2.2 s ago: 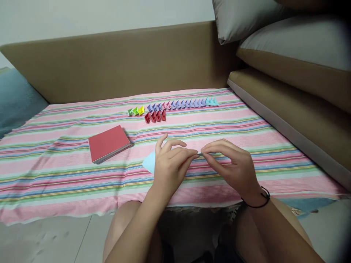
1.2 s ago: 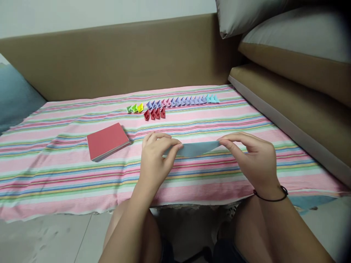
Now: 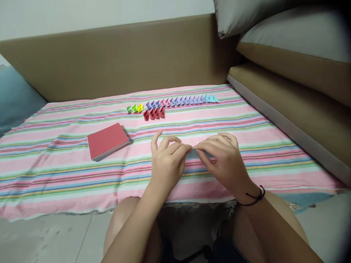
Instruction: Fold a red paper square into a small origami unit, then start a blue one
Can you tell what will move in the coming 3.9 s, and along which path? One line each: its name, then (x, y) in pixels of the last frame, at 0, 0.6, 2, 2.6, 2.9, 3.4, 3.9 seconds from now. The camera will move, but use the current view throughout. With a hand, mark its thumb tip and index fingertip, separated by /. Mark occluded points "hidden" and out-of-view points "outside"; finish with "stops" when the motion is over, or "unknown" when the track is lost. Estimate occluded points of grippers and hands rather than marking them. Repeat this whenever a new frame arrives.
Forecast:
light blue origami paper: (192, 153) (194, 150) (190, 144) (188, 142) (180, 157) (176, 164) (190, 145)
left hand: (186, 149)/(193, 151) (181, 146)/(187, 147) (182, 141)/(182, 141) (177, 138)/(180, 134) (174, 138)/(173, 141) (159, 132)/(160, 136) (172, 137)/(175, 132)
right hand: (199, 150)/(195, 152) (209, 145)/(207, 138) (204, 145)/(202, 148) (202, 145)/(199, 135) (194, 155)/(189, 147) (191, 159)/(186, 154) (199, 147)/(199, 138)

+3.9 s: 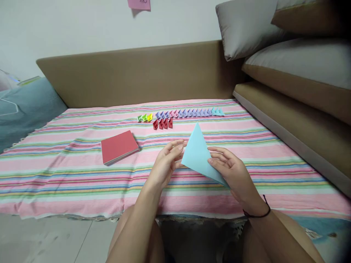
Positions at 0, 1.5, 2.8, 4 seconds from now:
light blue origami paper: (200, 156) (211, 162) (205, 183) (204, 144)
left hand: (184, 147)/(186, 142) (197, 166)/(194, 165) (197, 195)/(204, 183) (200, 160)/(197, 150)
right hand: (209, 158)/(208, 149) (224, 149)/(222, 148) (227, 184)/(222, 185) (218, 156)/(216, 153)

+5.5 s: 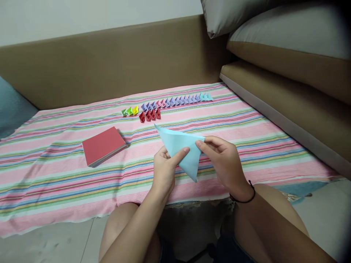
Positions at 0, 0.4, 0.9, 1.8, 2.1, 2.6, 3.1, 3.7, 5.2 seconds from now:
light blue origami paper: (182, 148) (182, 149) (182, 149) (182, 149) (182, 149) (183, 150) (191, 146) (189, 143) (190, 143)
right hand: (197, 143)/(198, 145) (198, 143)/(198, 149) (198, 143)/(198, 148) (198, 142)/(198, 149) (197, 144)/(197, 147) (198, 144)/(196, 146) (207, 137)/(204, 140) stops

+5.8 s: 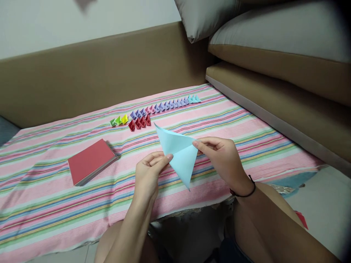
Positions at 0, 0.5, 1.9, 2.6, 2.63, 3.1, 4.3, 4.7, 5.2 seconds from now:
light blue origami paper: (179, 151) (177, 161) (179, 164) (182, 165) (182, 165) (183, 168) (183, 167) (185, 161) (185, 166)
left hand: (172, 156)/(166, 156) (180, 161)/(178, 160) (173, 157)/(172, 157) (165, 155)/(164, 153) (165, 155)/(164, 153) (164, 155)/(159, 154) (173, 159)/(174, 155) (145, 147)/(146, 146) (175, 164)/(179, 162)
right hand: (194, 142)/(192, 144) (190, 149)/(187, 151) (189, 153)/(187, 155) (191, 153)/(191, 156) (191, 153)/(191, 156) (190, 155)/(190, 159) (191, 153)/(192, 157) (193, 151)/(195, 156) (190, 157)/(194, 160)

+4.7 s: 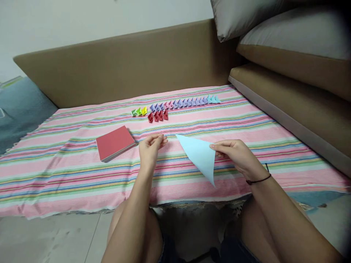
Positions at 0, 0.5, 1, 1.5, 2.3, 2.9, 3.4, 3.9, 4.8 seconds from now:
light blue origami paper: (200, 154) (198, 160) (197, 159) (198, 161) (198, 151) (189, 140) (193, 151) (193, 145) (195, 151)
left hand: (164, 136)/(164, 135) (188, 156)/(192, 155) (194, 167)/(193, 156) (201, 185)/(194, 155) (192, 154)/(183, 144) (178, 141)/(180, 142) (189, 151)/(192, 152) (181, 148)/(185, 147) (188, 151)/(194, 148)
right hand: (210, 145)/(211, 151) (204, 152)/(207, 156) (204, 152)/(206, 155) (205, 152)/(208, 156) (207, 143)/(208, 147) (203, 145)/(209, 128) (199, 148)/(194, 149) (221, 137)/(217, 138) (203, 149)/(199, 151)

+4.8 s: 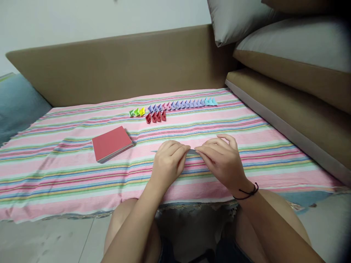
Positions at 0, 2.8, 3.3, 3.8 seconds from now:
light blue origami paper: (192, 152) (177, 140) (172, 139) (182, 143)
left hand: (186, 152)/(192, 149) (171, 140)/(171, 145) (168, 138)/(170, 145) (172, 139)/(174, 147)

